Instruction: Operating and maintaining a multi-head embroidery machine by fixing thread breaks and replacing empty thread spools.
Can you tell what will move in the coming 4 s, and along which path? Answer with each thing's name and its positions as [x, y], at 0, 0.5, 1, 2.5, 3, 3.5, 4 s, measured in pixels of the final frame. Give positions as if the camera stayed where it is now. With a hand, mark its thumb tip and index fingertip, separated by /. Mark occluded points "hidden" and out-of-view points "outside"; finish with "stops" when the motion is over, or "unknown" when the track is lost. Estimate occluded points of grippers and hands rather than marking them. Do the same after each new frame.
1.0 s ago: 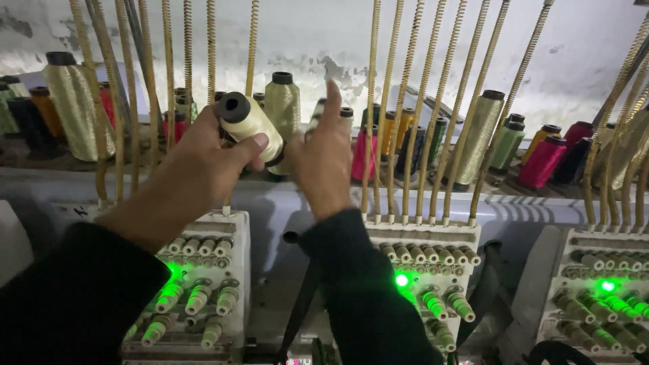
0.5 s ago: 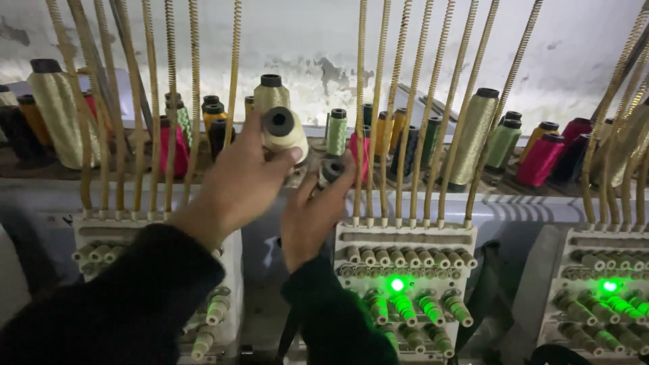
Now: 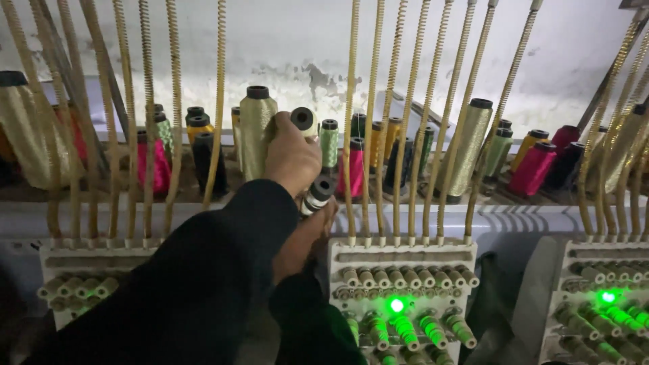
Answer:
cream thread spool: [304, 128] [301, 109] hidden [318, 136] stops
nearly empty black spool with pale thread: [317, 196] [316, 199] [319, 197] outside [440, 312] [242, 70] [226, 178]
left hand: [315, 137]/[295, 124] [297, 138]/[314, 120] [327, 126]/[326, 128] [240, 258]/[265, 277] [142, 181]/[178, 197] [164, 161]/[193, 159] [216, 170]/[240, 164]
right hand: [319, 200]/[315, 184] [295, 205]/[318, 192] [302, 199]/[322, 184] outside [484, 306]/[497, 298] [247, 69]/[312, 24] [268, 193]/[285, 140]

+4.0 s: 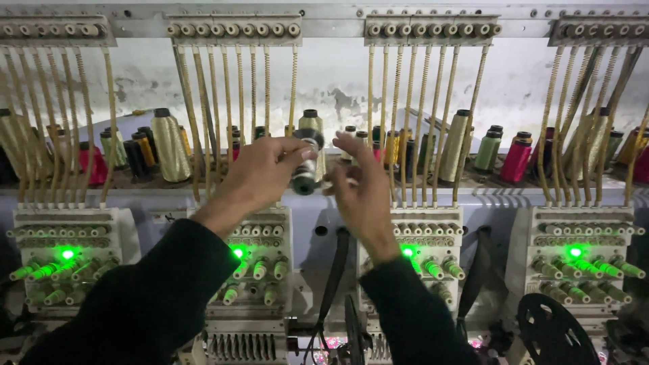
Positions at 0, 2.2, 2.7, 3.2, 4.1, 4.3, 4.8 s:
nearly empty black spool with pale thread: [306, 160] hidden hidden hidden [306, 343] outside outside
left hand: [305, 154]/[311, 154] [333, 173]/[337, 176] [330, 161]/[332, 164] [342, 229]/[328, 252] [281, 309]/[275, 308] outside/[268, 360] outside

